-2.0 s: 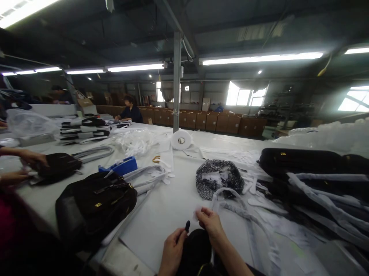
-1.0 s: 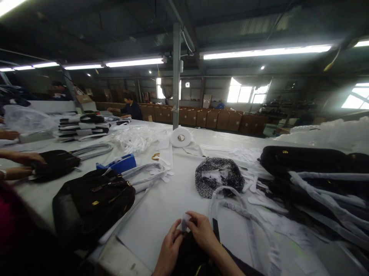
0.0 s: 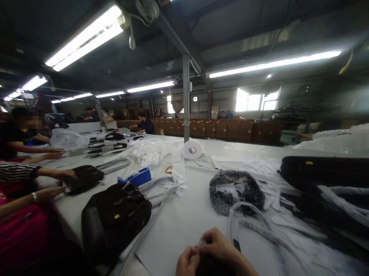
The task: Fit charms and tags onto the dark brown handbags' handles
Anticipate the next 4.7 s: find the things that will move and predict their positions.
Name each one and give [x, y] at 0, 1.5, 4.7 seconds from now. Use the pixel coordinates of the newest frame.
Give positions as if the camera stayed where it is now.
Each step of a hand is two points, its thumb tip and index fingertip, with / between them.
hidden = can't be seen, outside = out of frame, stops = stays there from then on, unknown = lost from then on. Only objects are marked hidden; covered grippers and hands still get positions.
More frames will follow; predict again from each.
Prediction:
dark handbag with white-wrapped handles: [213, 269] outside hidden
small white protective wrap: [200, 245] [207, 241] hidden
right hand: [200, 248]/[199, 248] [210, 247]/[205, 250] outside

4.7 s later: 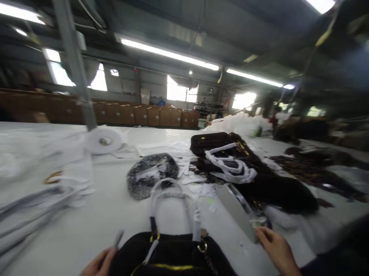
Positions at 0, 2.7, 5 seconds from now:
dark handbag with white-wrapped handles: hidden [134, 263] outside
small white protective wrap: hidden [117, 238] [102, 255]
right hand: [252, 229]/[251, 236] [104, 262]/[115, 237] [121, 235]/[114, 234]

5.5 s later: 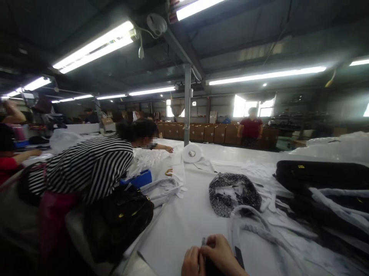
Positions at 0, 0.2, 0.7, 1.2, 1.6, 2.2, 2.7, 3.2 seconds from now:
dark handbag with white-wrapped handles: [214, 269] [212, 267] [211, 267] outside outside outside outside outside
small white protective wrap: [204, 242] [204, 245] [207, 242] [208, 243] [209, 247] [210, 243] [203, 250] hidden
right hand: [206, 248]/[203, 252] [205, 249]/[204, 254] [207, 244]/[207, 250] [206, 241]/[208, 250] [208, 241]/[209, 246] [207, 245]/[208, 249] [327, 274]/outside [293, 245]/[295, 257]

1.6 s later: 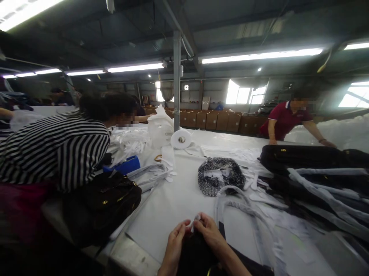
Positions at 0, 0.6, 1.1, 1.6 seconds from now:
dark handbag with white-wrapped handles: [203, 258] [206, 259] outside outside
left hand: [184, 222]/[188, 220] [194, 225]/[197, 231] [190, 228]/[180, 218] [226, 198]/[212, 192]
right hand: [193, 219]/[194, 223] [192, 222]/[193, 225] [291, 237]/[290, 249] [267, 216]/[268, 225]

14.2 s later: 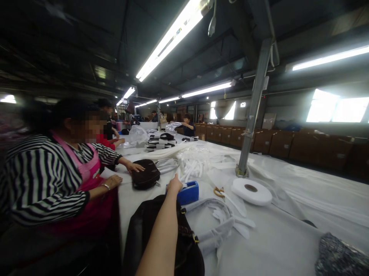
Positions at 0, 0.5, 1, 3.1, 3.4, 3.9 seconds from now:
dark handbag with white-wrapped handles: [340, 275] outside hidden hidden hidden hidden

